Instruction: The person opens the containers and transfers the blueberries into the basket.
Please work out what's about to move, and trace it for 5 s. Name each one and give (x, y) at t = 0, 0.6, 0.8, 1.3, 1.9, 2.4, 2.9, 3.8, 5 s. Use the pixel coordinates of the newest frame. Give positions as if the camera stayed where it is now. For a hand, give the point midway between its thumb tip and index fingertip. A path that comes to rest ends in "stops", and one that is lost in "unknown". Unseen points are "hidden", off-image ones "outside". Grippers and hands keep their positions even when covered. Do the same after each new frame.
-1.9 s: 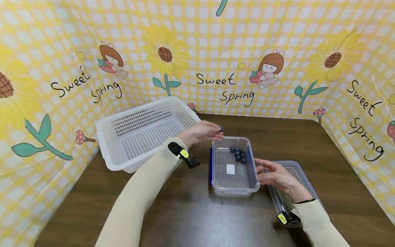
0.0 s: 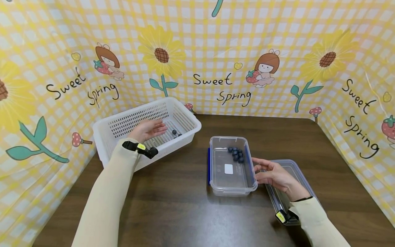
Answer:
dark blueberry: hidden hidden hidden hidden hidden hidden hidden (242, 160) (236, 147)
left hand: (157, 121) (194, 121) (206, 127) (226, 145) (229, 155) (230, 157) (232, 158) (236, 161) (230, 145)

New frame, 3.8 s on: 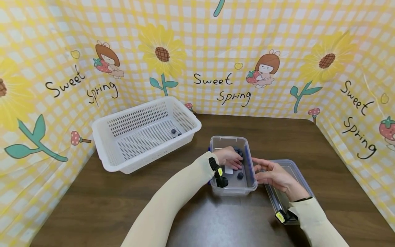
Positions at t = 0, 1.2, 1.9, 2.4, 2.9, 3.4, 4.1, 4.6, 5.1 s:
dark blueberry: (242, 160) (236, 146) (204, 123) (173, 117) (159, 119) (162, 128) (167, 140) stops
left hand: (236, 161) (230, 145) (198, 124) (168, 118) (155, 120) (152, 121) (169, 117) (200, 126) (222, 149)

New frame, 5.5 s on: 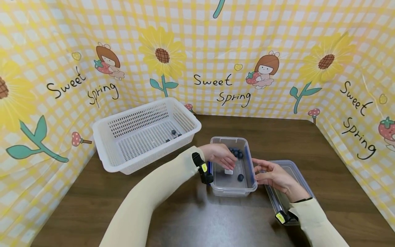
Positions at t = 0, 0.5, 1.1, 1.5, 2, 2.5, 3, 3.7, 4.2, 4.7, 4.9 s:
dark blueberry: (241, 178) (244, 179) (247, 181) (246, 176) (241, 158) (225, 133) (200, 119) (166, 117) (147, 118) (156, 134) (156, 134)
left hand: (229, 161) (237, 176) (241, 181) (241, 175) (235, 156) (219, 133) (194, 119) (160, 117) (142, 118) stops

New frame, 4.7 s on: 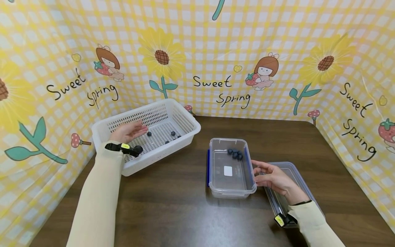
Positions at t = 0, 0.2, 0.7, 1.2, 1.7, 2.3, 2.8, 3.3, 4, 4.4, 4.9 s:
left hand: (139, 121) (141, 121) (159, 118) (188, 122) (210, 135) (227, 150) (234, 155) (234, 154) (235, 160) (238, 162) (234, 154)

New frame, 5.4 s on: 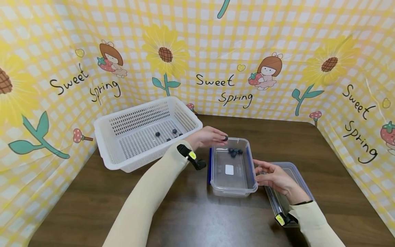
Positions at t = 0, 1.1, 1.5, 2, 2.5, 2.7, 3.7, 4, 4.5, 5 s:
dark blueberry: (225, 139) (162, 118) (144, 122) (171, 130) stops
left hand: (219, 137) (156, 117) (140, 121) (132, 122) (148, 114) (158, 112) (215, 136) (224, 146) (228, 150) (233, 152)

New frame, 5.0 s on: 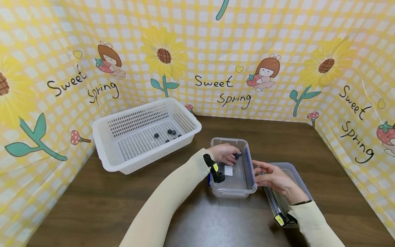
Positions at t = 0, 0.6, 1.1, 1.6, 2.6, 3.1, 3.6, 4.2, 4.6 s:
dark blueberry: (236, 156) (242, 159) (244, 161) (243, 162) (233, 142) (203, 122) (165, 115) (138, 122) (148, 127)
left hand: (232, 152) (237, 157) (239, 161) (239, 160) (226, 140) (197, 121) (158, 113) (134, 118) (134, 119)

